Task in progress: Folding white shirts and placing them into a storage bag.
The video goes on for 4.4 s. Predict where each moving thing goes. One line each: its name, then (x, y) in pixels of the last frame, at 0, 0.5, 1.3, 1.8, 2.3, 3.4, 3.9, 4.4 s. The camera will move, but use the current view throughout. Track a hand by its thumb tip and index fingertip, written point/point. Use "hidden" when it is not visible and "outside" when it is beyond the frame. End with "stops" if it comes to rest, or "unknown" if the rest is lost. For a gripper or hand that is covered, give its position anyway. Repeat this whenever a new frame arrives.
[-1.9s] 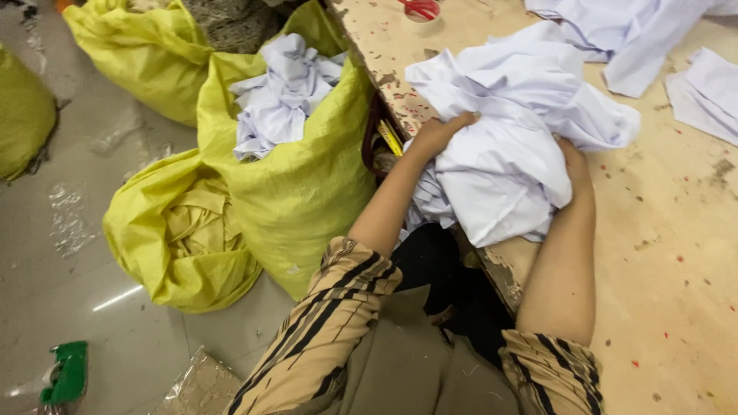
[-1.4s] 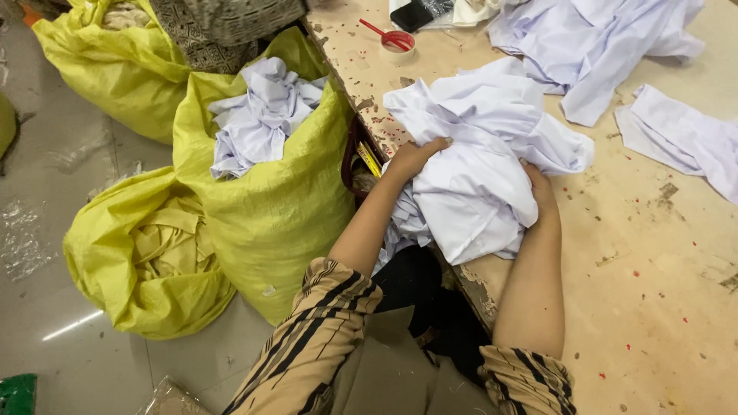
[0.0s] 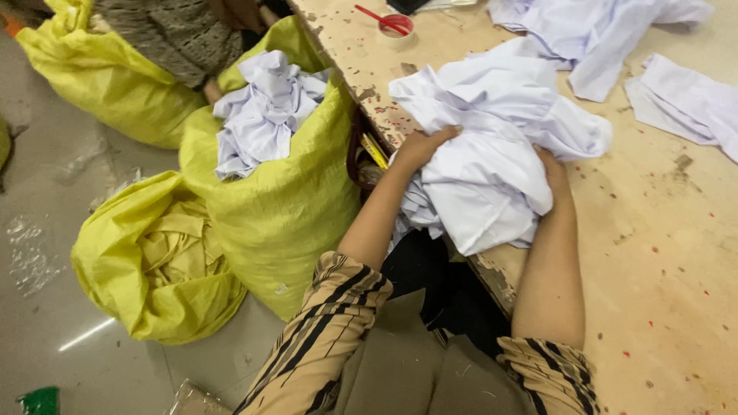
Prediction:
bundle of white shirts: (487, 144) (489, 147) (513, 147) (496, 156) (312, 83) (334, 102) stops
white collared shirt: (690, 106) (690, 106) (690, 106) (690, 106) (690, 106) (690, 106) (690, 106) outside
left hand: (466, 132)/(433, 142) (474, 134)/(434, 141) (496, 127)/(457, 135) (474, 132)/(444, 144) (272, 87)/(272, 108) (549, 112)/(554, 96) (636, 155)/(648, 149) (672, 156)/(684, 126)
right hand: (513, 149)/(505, 152) (522, 142)/(510, 143) (554, 145)/(538, 144) (539, 147)/(517, 143) (359, 30)/(351, 41) (546, 126)/(544, 123) outside (704, 223)/(703, 213)

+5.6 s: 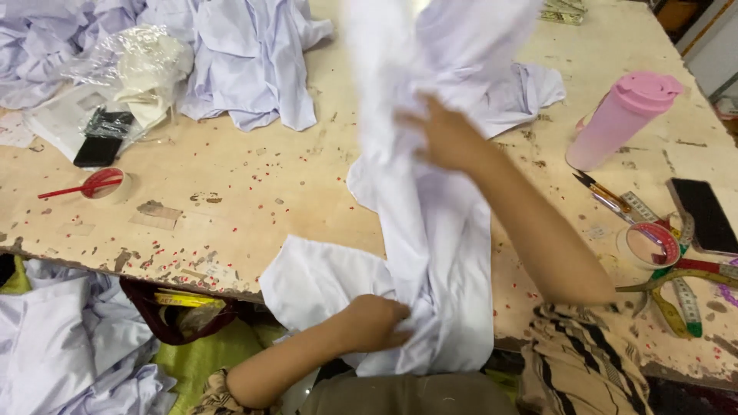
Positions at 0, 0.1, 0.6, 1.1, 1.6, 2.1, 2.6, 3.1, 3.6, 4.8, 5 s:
white collared shirt: (415, 242) (400, 248) (405, 270) (413, 305) (382, 313) (289, 324) (380, 306) (399, 266) (434, 280) (426, 267) (419, 277)
white collared shirt: (484, 63) (462, 76) (440, 101) (440, 101) (435, 101) (441, 108) stops
left hand: (410, 335)/(394, 325) (408, 337)/(399, 320) (376, 250)/(374, 244) (375, 262)/(373, 238) (331, 272)/(330, 266) (269, 235)/(292, 214) (423, 181)/(401, 120) (445, 172)/(435, 163) (337, 169)/(334, 173) (346, 236)/(324, 219) (340, 256)/(331, 250)
right hand: (417, 156)/(395, 116) (420, 189)/(412, 169) (516, 265)/(524, 248) (447, 257)/(445, 233) (434, 135)/(460, 89) (442, 206)/(438, 189) (420, 130)/(414, 107) (506, 151)/(491, 111) (644, 228)/(644, 218) (507, 228)/(526, 217) (510, 253)/(518, 247)

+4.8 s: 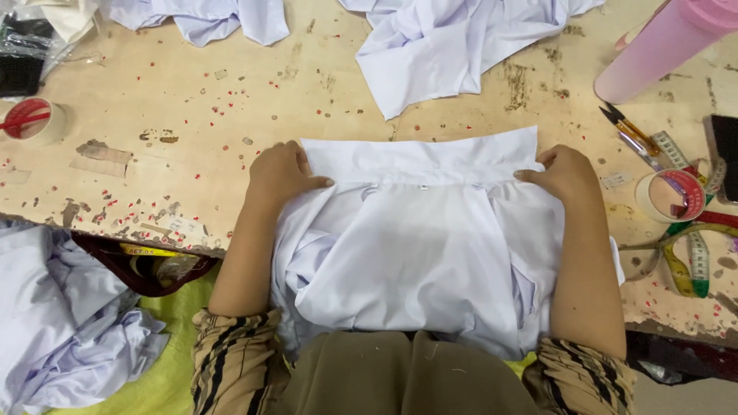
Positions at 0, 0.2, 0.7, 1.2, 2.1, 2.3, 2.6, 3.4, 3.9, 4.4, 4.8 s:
white collared shirt: (421, 242) (414, 255) (408, 197) (396, 209) (334, 169) (263, 155) (348, 83) (393, 167) (381, 169) (520, 118) (474, 127)
left hand: (328, 189)/(302, 167) (322, 211)/(311, 203) (270, 164)/(293, 158) (276, 178)/(279, 182) outside unknown
right hand: (517, 178)/(541, 164) (518, 210)/(529, 203) (587, 162)/(570, 149) (547, 189)/(530, 195) (362, 210)/(371, 138) (336, 211)/(330, 169) (474, 110)/(523, 72) (510, 155)/(519, 162) (496, 142)/(516, 98) (728, 11)/(699, 31) (609, 50)/(604, 62)

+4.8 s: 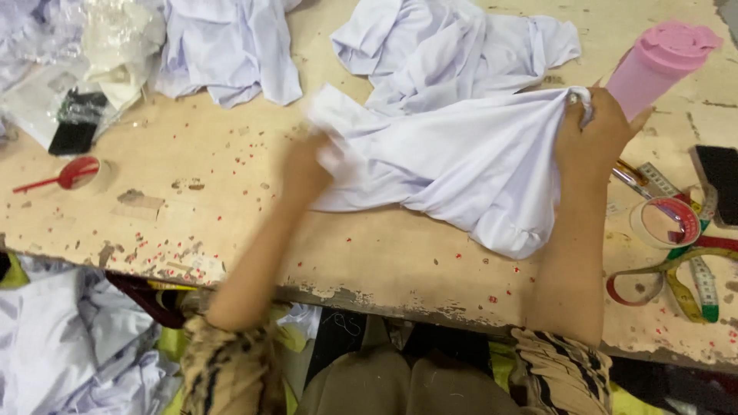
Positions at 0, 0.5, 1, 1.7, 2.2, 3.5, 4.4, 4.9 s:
white collared shirt: (467, 161) (438, 164) (450, 195) (450, 248) (436, 269) (437, 234) (426, 225) (428, 215)
left hand: (326, 151)/(314, 133) (318, 113)/(286, 84) (352, 242)/(350, 236) (341, 287)/(340, 277) (458, 194)/(462, 163) (313, 184)/(309, 177) (293, 182)/(289, 161) (270, 150)/(259, 131)
right hand: (578, 93)/(576, 102) (609, 97)/(604, 109) (604, 109)/(600, 107) (553, 120)/(551, 116) (495, 132)/(489, 130) (589, 109)/(584, 102) (574, 116)/(569, 109) (606, 126)/(606, 120)

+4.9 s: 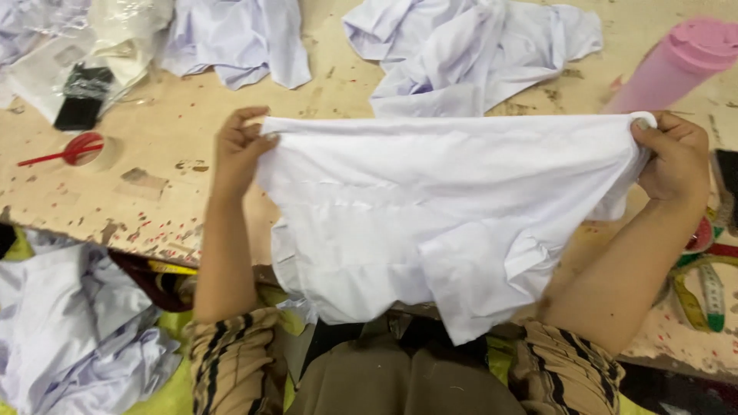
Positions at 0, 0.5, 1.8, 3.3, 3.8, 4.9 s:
white collared shirt: (438, 213) (427, 218) (458, 206) (411, 206) (452, 193) (394, 180)
left hand: (278, 139)/(266, 118) (228, 144)/(237, 156) (403, 232)/(408, 208) (337, 195)/(341, 167) (371, 225)/(371, 198) (255, 209)/(246, 185)
right hand: (632, 127)/(632, 120) (667, 143)/(651, 136) (566, 92)/(577, 76) (453, 236)/(448, 202) (466, 216)/(450, 182) (475, 77)/(475, 62)

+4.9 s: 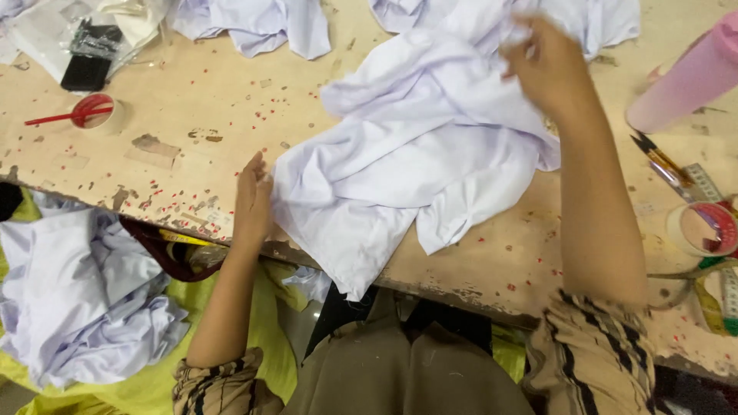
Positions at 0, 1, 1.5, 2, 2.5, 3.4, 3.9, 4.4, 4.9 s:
white collared shirt: (415, 156) (429, 205) (443, 168) (460, 154) (442, 196) (494, 180) (501, 185) (501, 181) (492, 178)
left hand: (271, 178)/(262, 153) (385, 248)/(372, 206) (260, 101)/(248, 117) (351, 143)/(344, 104) (323, 136)/(294, 115) (378, 142)/(375, 121) (387, 168)/(384, 155) (414, 180)/(415, 150) (396, 162)/(402, 165)
right hand: (510, 50)/(510, 34) (490, 201)/(486, 187) (669, 158)/(674, 139) (564, 172)/(605, 140) (508, 209)/(529, 166) (493, 148)/(487, 142) (465, 175)/(466, 165) (438, 170)/(442, 149) (454, 183)/(455, 168)

